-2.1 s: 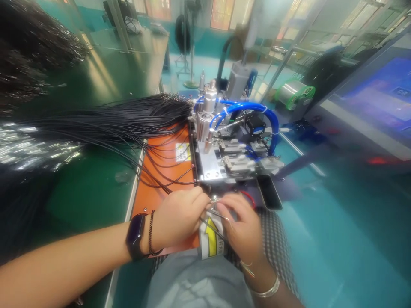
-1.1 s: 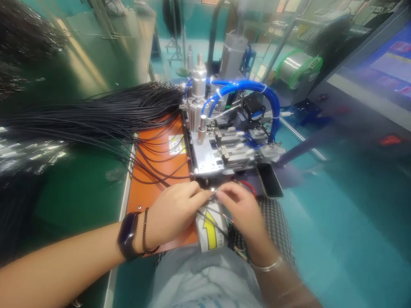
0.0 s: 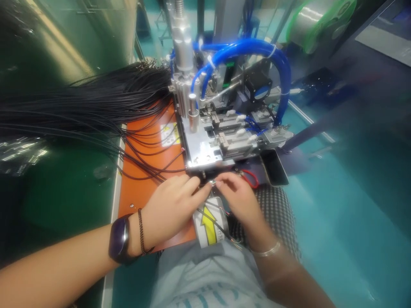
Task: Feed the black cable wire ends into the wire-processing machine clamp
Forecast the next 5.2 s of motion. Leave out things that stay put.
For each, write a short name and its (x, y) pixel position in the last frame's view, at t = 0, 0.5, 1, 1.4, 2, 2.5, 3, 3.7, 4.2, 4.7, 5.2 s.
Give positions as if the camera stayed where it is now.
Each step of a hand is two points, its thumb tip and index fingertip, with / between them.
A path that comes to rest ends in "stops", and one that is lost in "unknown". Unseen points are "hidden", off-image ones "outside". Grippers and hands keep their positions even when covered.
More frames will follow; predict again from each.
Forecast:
black cable with stripped wire ends: (205, 207) (206, 206) (203, 209) (197, 219) (200, 228) (198, 218) (200, 221) (195, 201) (196, 207) (195, 205) (196, 208)
left hand: (194, 197)/(210, 186) (197, 195)/(211, 185) (195, 197)/(201, 193) (186, 203)/(191, 202) (181, 207)/(186, 206) (200, 201)/(202, 193) (200, 211)/(197, 211) (196, 183)/(190, 191) (196, 196)/(203, 194) (198, 193)/(193, 198) (192, 195)/(188, 204)
right hand: (217, 181)/(215, 182) (217, 180)/(213, 178) (217, 178)/(215, 178) (217, 180)/(216, 183) (221, 224)/(207, 226) (217, 200)/(205, 196) (223, 198)/(218, 198) (212, 209)/(203, 204) (214, 196)/(212, 195) (213, 194)/(211, 186) (209, 199)/(203, 204)

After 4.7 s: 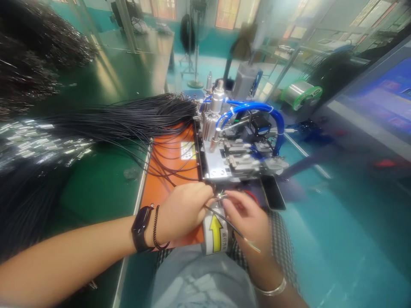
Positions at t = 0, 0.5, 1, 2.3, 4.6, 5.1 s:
bundle of black cables: (132, 117) (132, 117) (132, 117) (132, 117) (115, 121) (113, 117)
black cable with stripped wire ends: (209, 208) (210, 211) (207, 208) (211, 219) (182, 202) (190, 197)
left hand: (213, 199)/(207, 203) (207, 200)/(203, 207) (207, 196)/(216, 196) (207, 205)/(222, 196) (184, 127)/(176, 107) (176, 110)/(172, 99)
right hand: (225, 201)/(223, 195) (222, 203)/(216, 208) (227, 197)/(226, 203) (223, 193)/(224, 198) unknown

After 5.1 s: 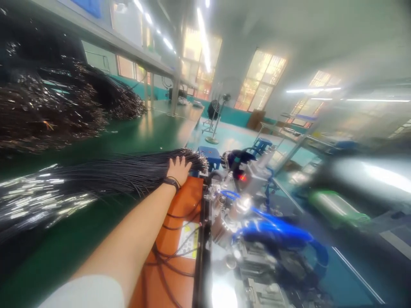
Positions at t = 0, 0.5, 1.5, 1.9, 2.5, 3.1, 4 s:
bundle of black cables: (132, 171) (149, 166) stops
left hand: (192, 174)/(192, 163) outside outside outside outside outside outside

